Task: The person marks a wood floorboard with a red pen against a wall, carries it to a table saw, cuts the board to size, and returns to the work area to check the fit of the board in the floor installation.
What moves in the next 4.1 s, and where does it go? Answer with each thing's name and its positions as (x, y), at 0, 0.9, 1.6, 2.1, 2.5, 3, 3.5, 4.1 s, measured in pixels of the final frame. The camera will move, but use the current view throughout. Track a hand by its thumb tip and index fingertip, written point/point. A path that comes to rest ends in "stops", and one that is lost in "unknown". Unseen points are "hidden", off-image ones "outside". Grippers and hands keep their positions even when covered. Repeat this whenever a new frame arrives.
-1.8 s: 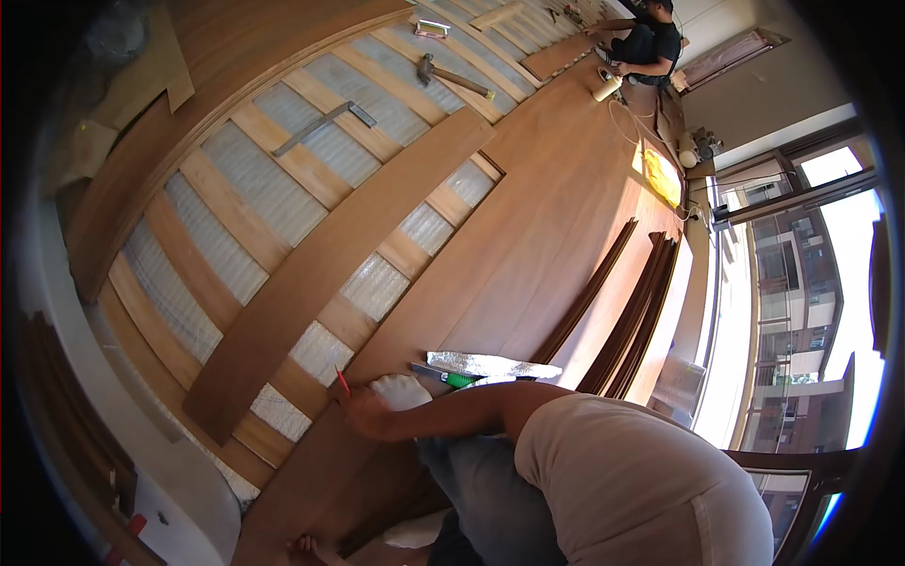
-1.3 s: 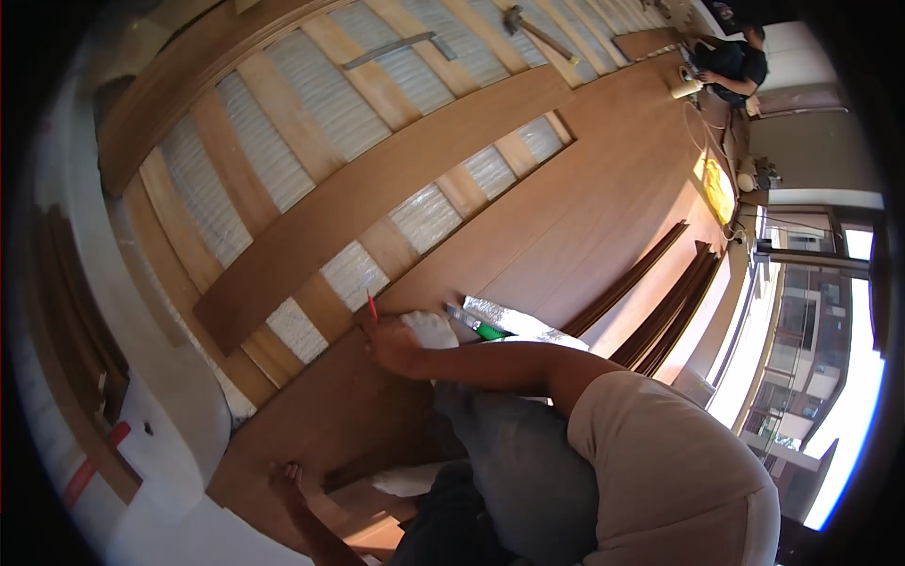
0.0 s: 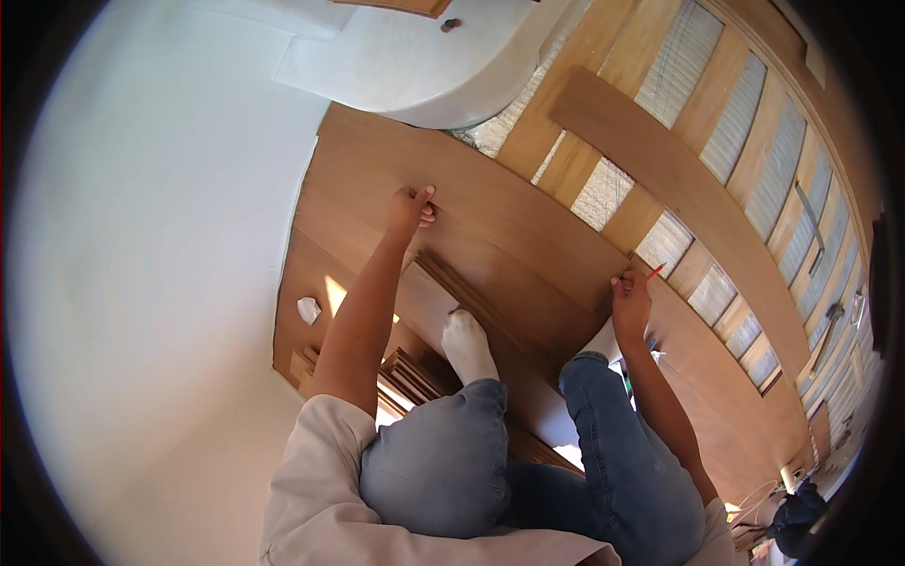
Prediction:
red pen: (653, 273) (688, 304) (747, 391) (520, 166) (444, 126) (442, 128) (435, 126) (434, 127)
left hand: (432, 185)/(423, 198) (411, 182)/(382, 169) (416, 176)/(399, 160) stops
right hand: (617, 279)/(626, 274) (656, 311)/(670, 298) (747, 391)/(746, 392) (518, 159)/(523, 165) (439, 125)/(445, 133) (437, 128)/(449, 137) (430, 129)/(441, 139) (426, 128)/(439, 139)

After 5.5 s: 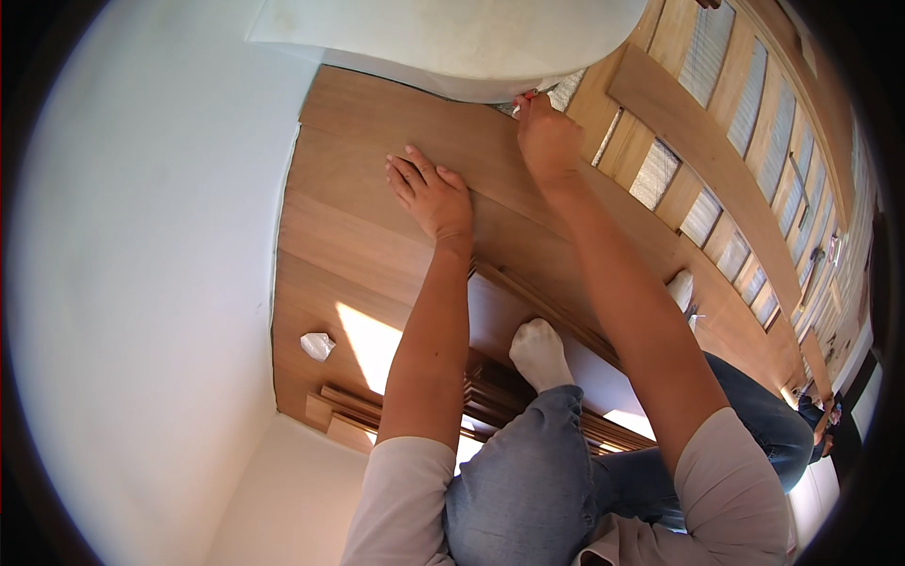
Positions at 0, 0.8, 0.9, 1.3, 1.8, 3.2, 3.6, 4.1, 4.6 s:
red pen: (526, 96) (498, 98) (489, 100) (467, 100) (496, 99) hidden hidden hidden hidden
notched wood floorboard: (488, 150) (488, 150) (488, 150) (488, 150) (488, 150) (488, 150) (589, 183) (495, 165) (483, 158)
right hand: (518, 99)/(531, 113) (488, 103)/(500, 112) (478, 102)/(490, 113) (460, 101)/(464, 110) (486, 101)/(494, 112) (582, 257)/(611, 194) (592, 260)/(619, 194) (596, 255)/(621, 190) (599, 254)/(623, 189)

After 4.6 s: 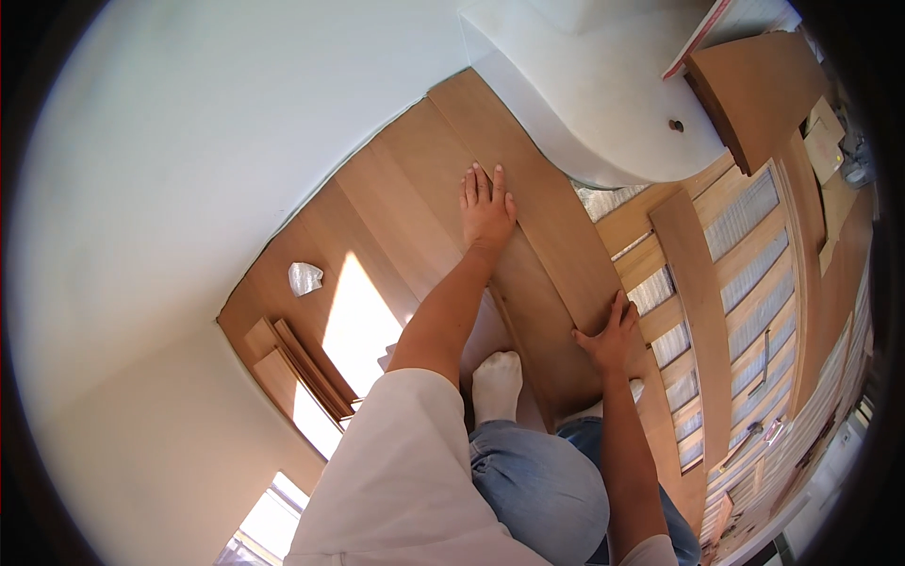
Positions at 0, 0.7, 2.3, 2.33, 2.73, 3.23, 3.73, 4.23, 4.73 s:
red pen: hidden hidden (614, 357) (615, 362) (611, 351) (644, 365) (600, 205) (572, 171) (565, 168)
notched wood floorboard: (547, 205) (549, 209) (528, 218) stops
left hand: (507, 194)/(498, 166) (507, 194)/(496, 166) (482, 184)/(473, 158) (485, 185)/(475, 159) (483, 184)/(471, 159) (491, 190)/(480, 164) (501, 196)/(492, 170) stops
right hand: (578, 334)/(623, 291) (581, 335)/(622, 291) (611, 355)/(619, 361) (611, 357)/(618, 364) (607, 353)/(610, 361) (634, 354)/(632, 364) (605, 202)/(594, 206) (567, 170)/(562, 178) (558, 165)/(557, 179)

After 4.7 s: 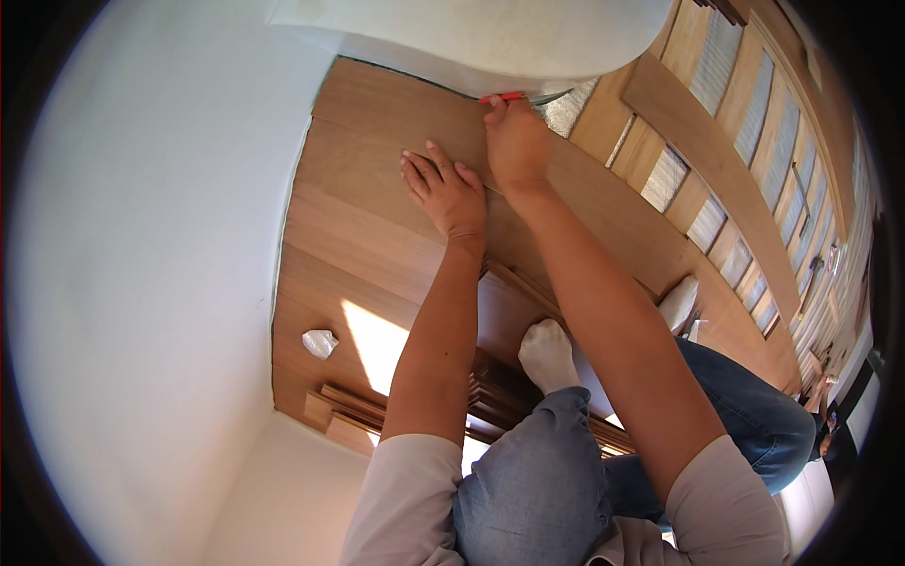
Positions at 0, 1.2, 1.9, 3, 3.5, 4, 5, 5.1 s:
red pen: (502, 98) (584, 88) (648, 198) (724, 271) (800, 523) hidden outside (685, 558)
notched wood floorboard: (478, 141) (478, 141) (478, 141) (527, 281) (701, 481) hidden hidden hidden
left hand: (456, 164)/(429, 142) (453, 164)/(429, 141) (451, 164)/(427, 142) (508, 277)/(522, 262) (770, 469)/(755, 446) unknown
right hand: (493, 99)/(501, 113) (577, 92)/(587, 106) (644, 194)/(650, 189) (731, 313)/(709, 294) unknown

